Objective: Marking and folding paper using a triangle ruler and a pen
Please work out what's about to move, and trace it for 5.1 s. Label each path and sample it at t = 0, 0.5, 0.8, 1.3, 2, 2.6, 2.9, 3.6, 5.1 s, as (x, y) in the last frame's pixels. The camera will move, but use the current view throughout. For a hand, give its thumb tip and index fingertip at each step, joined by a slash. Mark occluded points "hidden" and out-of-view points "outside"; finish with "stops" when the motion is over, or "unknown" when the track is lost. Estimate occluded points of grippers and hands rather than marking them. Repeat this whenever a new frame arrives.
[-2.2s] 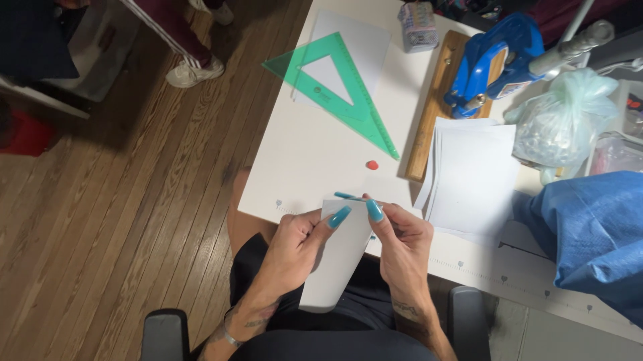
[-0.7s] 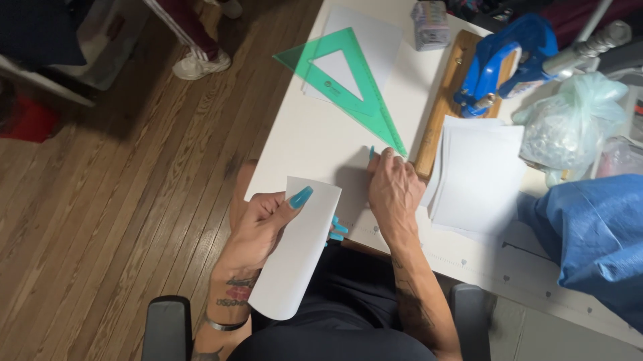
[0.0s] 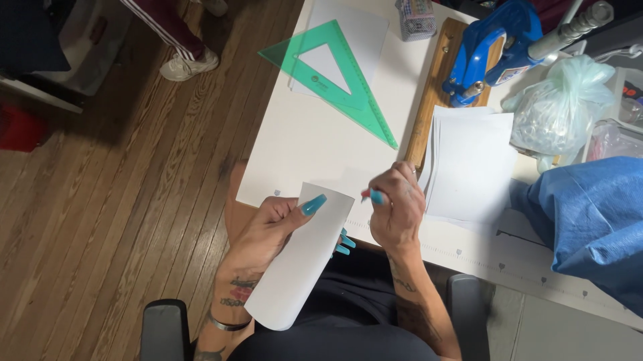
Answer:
white paper sheet: (300, 256) (303, 256) (310, 198) (322, 172) (300, 161) (309, 159) stops
green triangle ruler: (330, 75) (330, 75) (330, 75) (330, 75) (330, 75) (336, 79) (304, 53) (385, 214) (350, 242)
small red marking piece: (366, 194) (371, 180) (414, 198) (430, 204) (401, 156) hidden hidden (526, 237) (368, 196)
left hand: (318, 200)/(316, 231) (326, 201)/(322, 232) (283, 168)/(283, 201) (269, 210)/(268, 181) (312, 204)/(321, 177) (293, 53)/(258, 70) (247, 29)/(258, 41) (319, 227)/(331, 221) (320, 246)/(322, 265)
right hand: (372, 197)/(368, 193) (385, 185)/(372, 184) (432, 200)/(405, 202) (446, 206)/(424, 209) (409, 150)/(403, 146) (352, 228)/(340, 204) (340, 232)/(331, 203) (547, 245)/(522, 248) (371, 190)/(372, 198)

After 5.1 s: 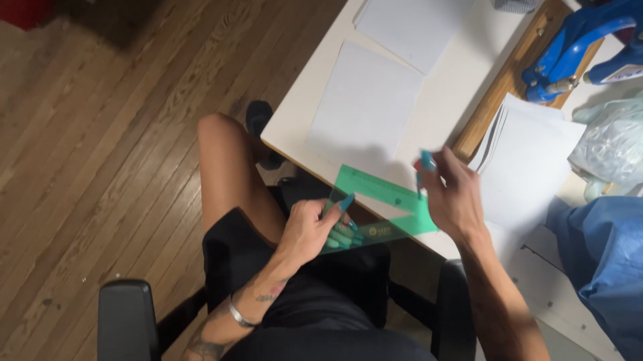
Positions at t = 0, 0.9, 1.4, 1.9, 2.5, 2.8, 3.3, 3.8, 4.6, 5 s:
small red marking piece: (418, 165) (359, 161) (364, 162) (366, 161) (361, 165) (361, 165) (359, 166) stops
right hand: (423, 160)/(420, 169) (361, 153)/(379, 168) (368, 154)/(386, 173) (370, 153)/(392, 172) (367, 158)/(391, 175) (366, 160)/(390, 176) stops

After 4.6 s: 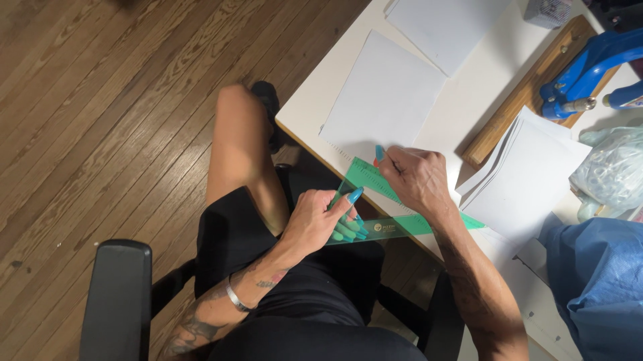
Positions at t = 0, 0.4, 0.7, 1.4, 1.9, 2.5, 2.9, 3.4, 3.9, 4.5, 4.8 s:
green triangle ruler: (384, 208) (382, 206) (383, 208) (383, 207) (382, 209) (373, 200) stops
small red marking piece: (376, 163) (373, 163) (378, 164) (375, 163) (376, 164) (384, 152) (384, 153) (382, 153) (383, 154) (373, 148) (349, 149)
left hand: (352, 197)/(352, 215) (351, 197)/(349, 216) (353, 198)/(350, 217) (351, 197)/(350, 216) (352, 197)/(349, 219) (338, 185)/(333, 208) (344, 190)/(339, 212) (346, 190)/(339, 212) (345, 190)/(343, 210) (342, 192)/(335, 216) (337, 190)/(333, 215)
right hand: (383, 155)/(406, 177) (382, 155)/(404, 176) (385, 157)/(408, 177) (385, 154)/(407, 177) (386, 155)/(404, 179) (390, 150)/(403, 165) (393, 148)/(406, 169) (390, 153)/(402, 169) (396, 149)/(405, 173) (377, 147)/(393, 166) (358, 144)/(379, 161)

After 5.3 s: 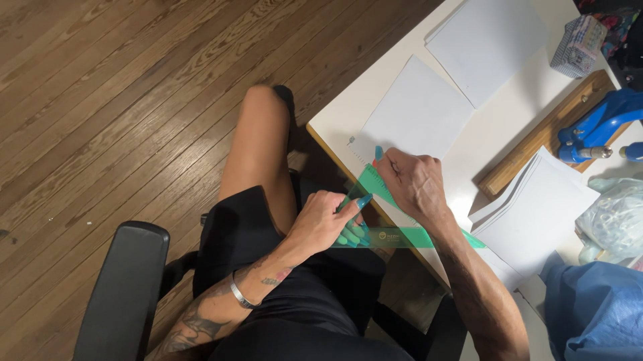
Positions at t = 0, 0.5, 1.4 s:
green triangle ruler: (390, 217) (389, 217) (382, 232)
small red marking piece: (376, 164) (376, 162) (449, 158)
left hand: (359, 201)/(353, 224) (358, 201)/(353, 225) (354, 213)/(347, 236)
right hand: (387, 158)/(402, 182) (388, 155)/(403, 181) (465, 157)/(444, 180)

